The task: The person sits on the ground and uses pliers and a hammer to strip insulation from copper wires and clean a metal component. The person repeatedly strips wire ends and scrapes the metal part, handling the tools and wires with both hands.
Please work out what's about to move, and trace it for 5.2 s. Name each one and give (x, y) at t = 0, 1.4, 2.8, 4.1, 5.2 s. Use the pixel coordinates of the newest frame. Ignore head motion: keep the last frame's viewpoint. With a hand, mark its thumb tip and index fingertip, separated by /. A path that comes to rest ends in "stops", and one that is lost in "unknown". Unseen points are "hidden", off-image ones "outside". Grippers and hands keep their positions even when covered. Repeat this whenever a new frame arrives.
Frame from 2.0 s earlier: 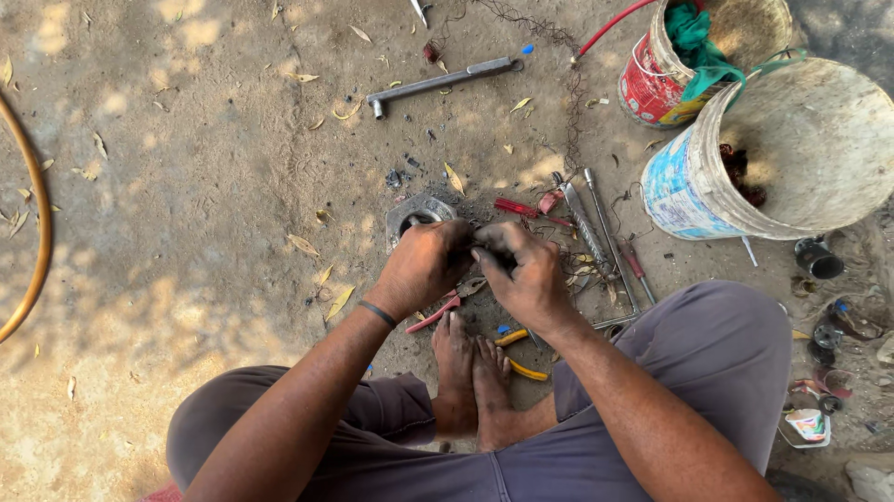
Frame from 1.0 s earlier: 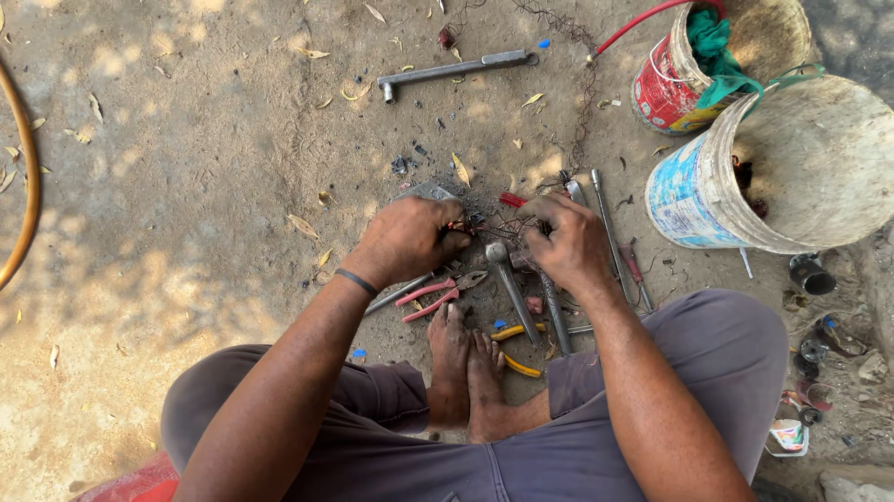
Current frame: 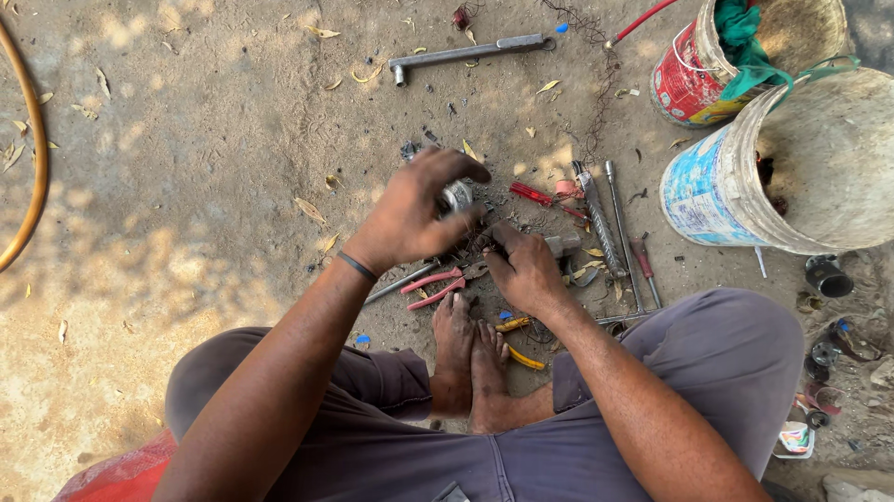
tangled copper wire bundle: (485, 240) (493, 257) (468, 165) (567, 154) (535, 156)
left hand: (477, 213)/(475, 180) (475, 261)/(475, 240) (509, 161)/(506, 173) (550, 204)/(537, 144) (554, 150)/(525, 134)
right hand: (490, 252)/(489, 241) (483, 280)/(487, 245) (448, 284)/(455, 249) (500, 295)/(488, 239) (505, 257)/(508, 230)

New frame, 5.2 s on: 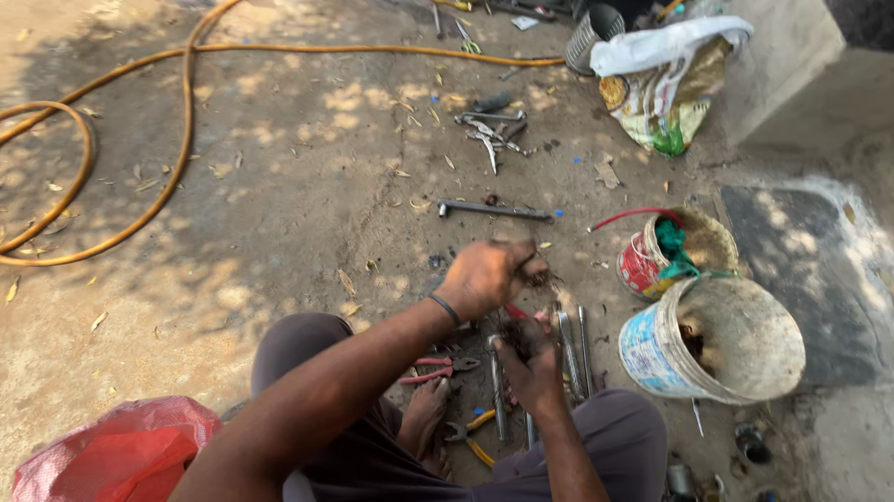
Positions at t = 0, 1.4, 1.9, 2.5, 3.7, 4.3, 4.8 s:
tangled copper wire bundle: (532, 271) (547, 301) (537, 301) (533, 262) (545, 244) hidden hidden
left hand: (544, 269)/(528, 257) (570, 332)/(561, 258) (537, 341)/(538, 299) (543, 282)/(537, 248) (568, 261)/(554, 259) (560, 334)/(564, 302) (568, 330)/(542, 315)
right hand: (498, 341)/(503, 323) (539, 309)/(539, 299) (542, 300)/(550, 281) (538, 291)/(529, 298) (501, 276)/(486, 276) (515, 302)/(509, 308) (498, 316)/(503, 329)

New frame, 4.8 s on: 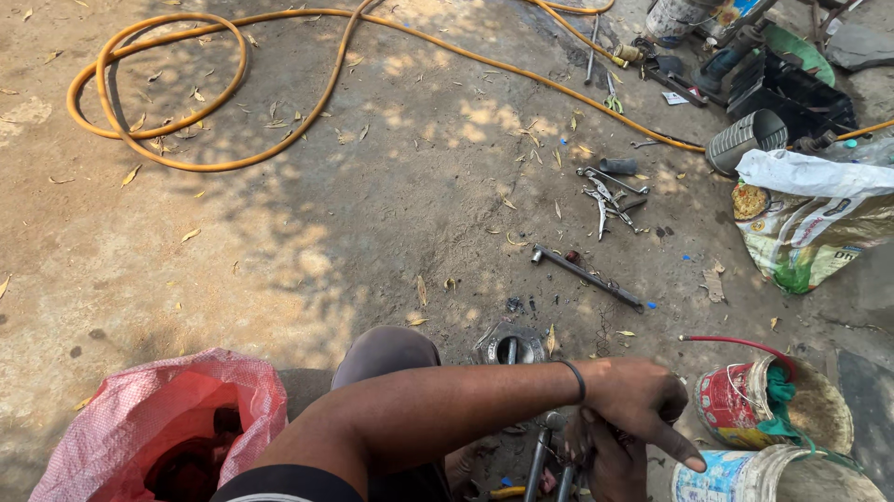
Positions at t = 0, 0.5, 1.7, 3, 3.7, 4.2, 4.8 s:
tangled copper wire bundle: hidden (630, 404) hidden hidden (600, 402) (647, 371) (694, 339)
left hand: (685, 470)/(647, 431) (671, 399)/(656, 386) (634, 362)/(622, 351) (616, 335)/(598, 327) (683, 403)/(681, 404) (625, 312)/(612, 309) (673, 370)/(673, 354)
right hand: (594, 409)/(593, 424) (579, 414)/(576, 419) (559, 343)/(553, 351) (537, 375)/(540, 378) (569, 422)/(547, 436) (552, 366)/(553, 369) (590, 390)/(590, 372)

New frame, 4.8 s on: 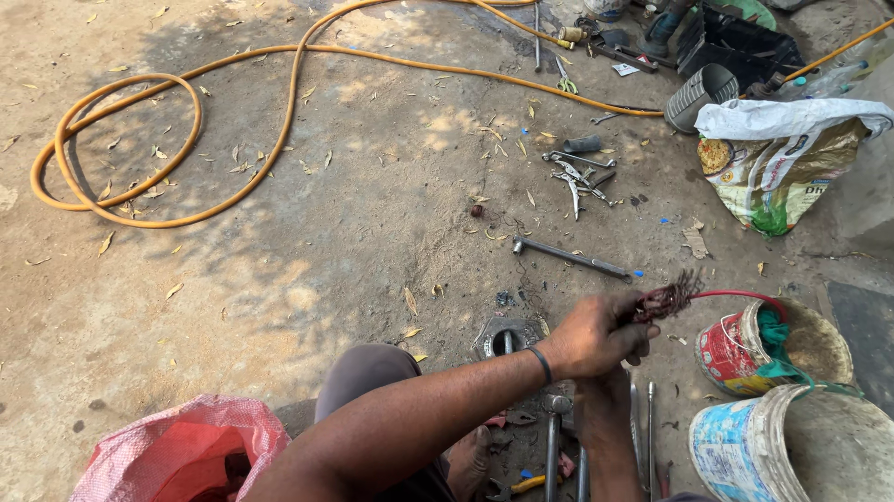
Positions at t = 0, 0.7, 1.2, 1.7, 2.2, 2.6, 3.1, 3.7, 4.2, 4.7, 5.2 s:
tangled copper wire bundle: (665, 300) (607, 224) (580, 218) (667, 384) (591, 285) (668, 404) (598, 375) (613, 347) (611, 370) (631, 384) (620, 342)
left hand: (650, 333)/(649, 318) (595, 248)/(603, 237) (560, 241)/(578, 207) (628, 367)/(659, 360) (566, 282)/(571, 273) (625, 384)/(643, 380) (589, 366)/(604, 353) (604, 346)/(609, 330) (615, 345)/(618, 345) (663, 367)/(663, 381) (654, 383)/(632, 342)
right hand: (581, 368)/(579, 351) (531, 366)/(522, 360) (525, 364)/(529, 349) (782, 325)/(766, 358) (518, 382)/(520, 369) (719, 334)/(714, 319) (663, 411)/(669, 396) (607, 445)/(619, 412) (516, 411)/(503, 420) (517, 404)/(512, 397) (557, 394)/(535, 404)

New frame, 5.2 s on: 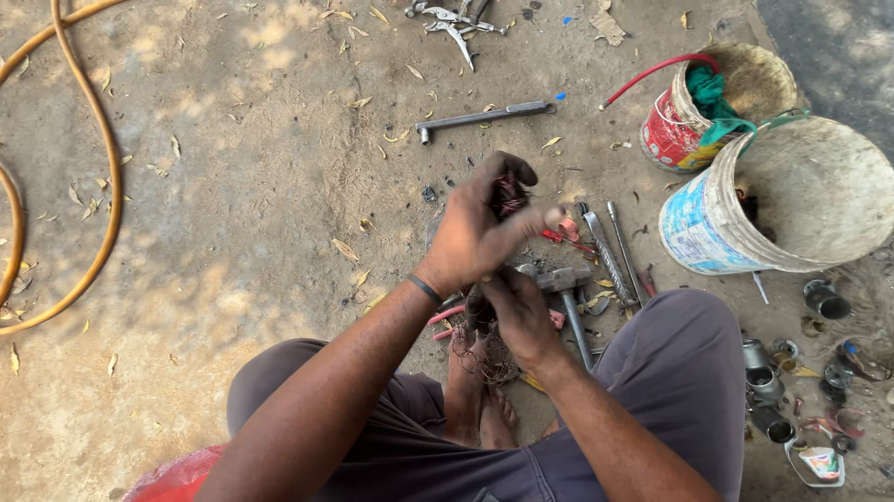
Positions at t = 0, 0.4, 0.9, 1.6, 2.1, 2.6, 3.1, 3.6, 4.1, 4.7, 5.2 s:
tangled copper wire bundle: (508, 195) (523, 205) (522, 207) (532, 259) hidden hidden hidden (517, 256) (533, 263) (514, 242) (522, 223)
left hand: (555, 221)/(525, 187) (549, 255)/(549, 205) (503, 222)/(500, 194) (501, 269)/(501, 257) (516, 272)/(511, 259) (510, 274)/(502, 266) (497, 313)/(510, 262) (493, 263)/(493, 259) (523, 298)/(523, 261) (510, 255)/(488, 236) (516, 199)/(513, 207)
right hand: (483, 275)/(471, 293) (498, 284)/(484, 294) (525, 241)/(529, 227) (523, 270)/(536, 238) (517, 278)/(529, 255) (515, 282)/(521, 285) (503, 291)/(512, 281) (524, 256)/(509, 253) (545, 241)/(544, 265) (515, 267)/(529, 237) (552, 240)/(557, 234)

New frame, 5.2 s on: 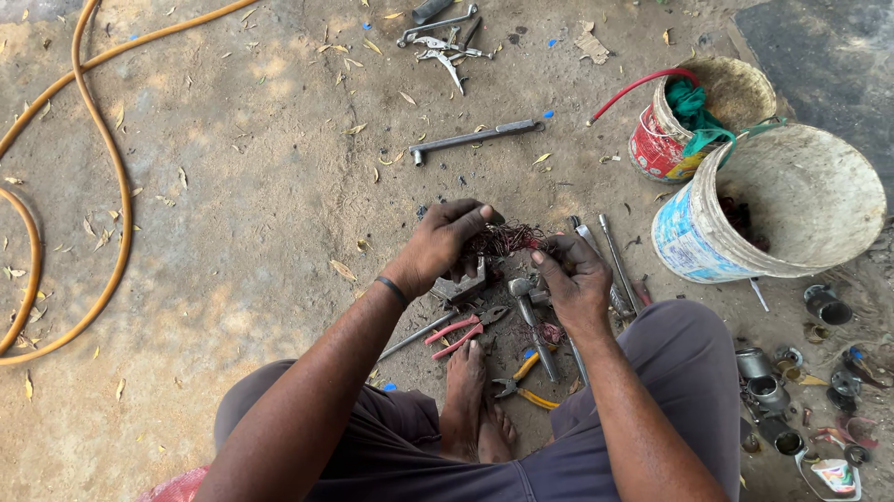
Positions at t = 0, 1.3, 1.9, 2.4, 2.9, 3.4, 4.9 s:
tangled copper wire bundle: (506, 240) (534, 265) (521, 256) (550, 270) (556, 281) (564, 295) (486, 222)
left hand: (495, 218)/(495, 225) (536, 294)/(532, 264) (518, 266)/(521, 236) (539, 287)/(531, 258) (484, 208)/(472, 200) (580, 308)/(549, 288) (479, 192)/(464, 198)
right hand: (537, 256)/(542, 250) (613, 224)/(609, 208) (580, 277)/(574, 262) (536, 312)/(521, 319) (502, 335)/(495, 318) (538, 277)/(522, 276) (638, 188)/(631, 174)

